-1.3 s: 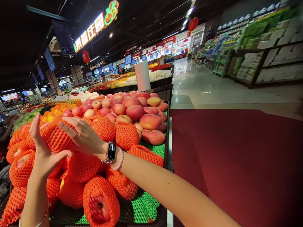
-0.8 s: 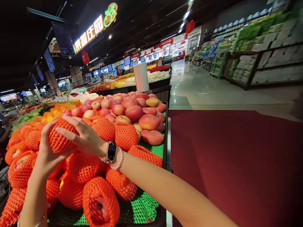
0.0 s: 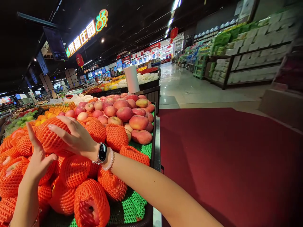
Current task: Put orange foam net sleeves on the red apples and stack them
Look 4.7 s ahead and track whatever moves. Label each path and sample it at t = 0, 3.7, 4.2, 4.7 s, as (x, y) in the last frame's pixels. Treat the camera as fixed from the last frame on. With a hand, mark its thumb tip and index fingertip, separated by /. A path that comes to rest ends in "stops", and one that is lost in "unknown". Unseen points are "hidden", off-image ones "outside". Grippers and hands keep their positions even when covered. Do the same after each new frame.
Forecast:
red apple in orange foam net: (53, 136) (43, 159) (70, 144) (68, 145)
orange foam net sleeve: hidden (25, 172) (48, 122) (48, 122)
left hand: (58, 153)/(28, 124) outside (91, 161)/(96, 145) (90, 159)/(85, 141)
right hand: (58, 138)/(49, 126) (58, 178)/(42, 140) (64, 133)/(51, 125) (68, 131)/(50, 123)

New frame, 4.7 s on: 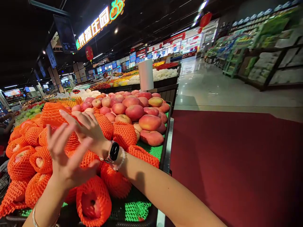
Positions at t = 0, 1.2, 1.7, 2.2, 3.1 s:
red apple in orange foam net: (73, 139) (67, 137) stops
orange foam net sleeve: (56, 115) (38, 118) (69, 125) (59, 118) (50, 119)
left hand: (95, 155)/(92, 137) (62, 139)/(55, 122) (104, 154)/(98, 126) (70, 144)/(67, 123) (54, 138)/(47, 131)
right hand: (73, 125)/(57, 116) (76, 123)/(65, 108) unknown

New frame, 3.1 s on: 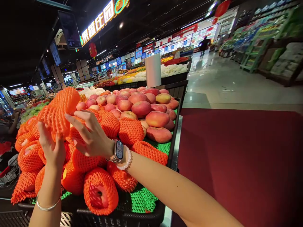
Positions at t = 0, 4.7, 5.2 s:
orange foam net sleeve: (59, 113) (72, 133) (79, 130)
right hand: (72, 135)/(64, 117) (91, 130)/(77, 117) (90, 118)/(93, 120)

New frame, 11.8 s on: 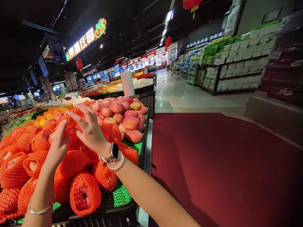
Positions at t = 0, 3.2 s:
left hand: (69, 133)/(68, 120) (61, 135)/(58, 122)
right hand: (76, 123)/(67, 113) (93, 127)/(89, 118)

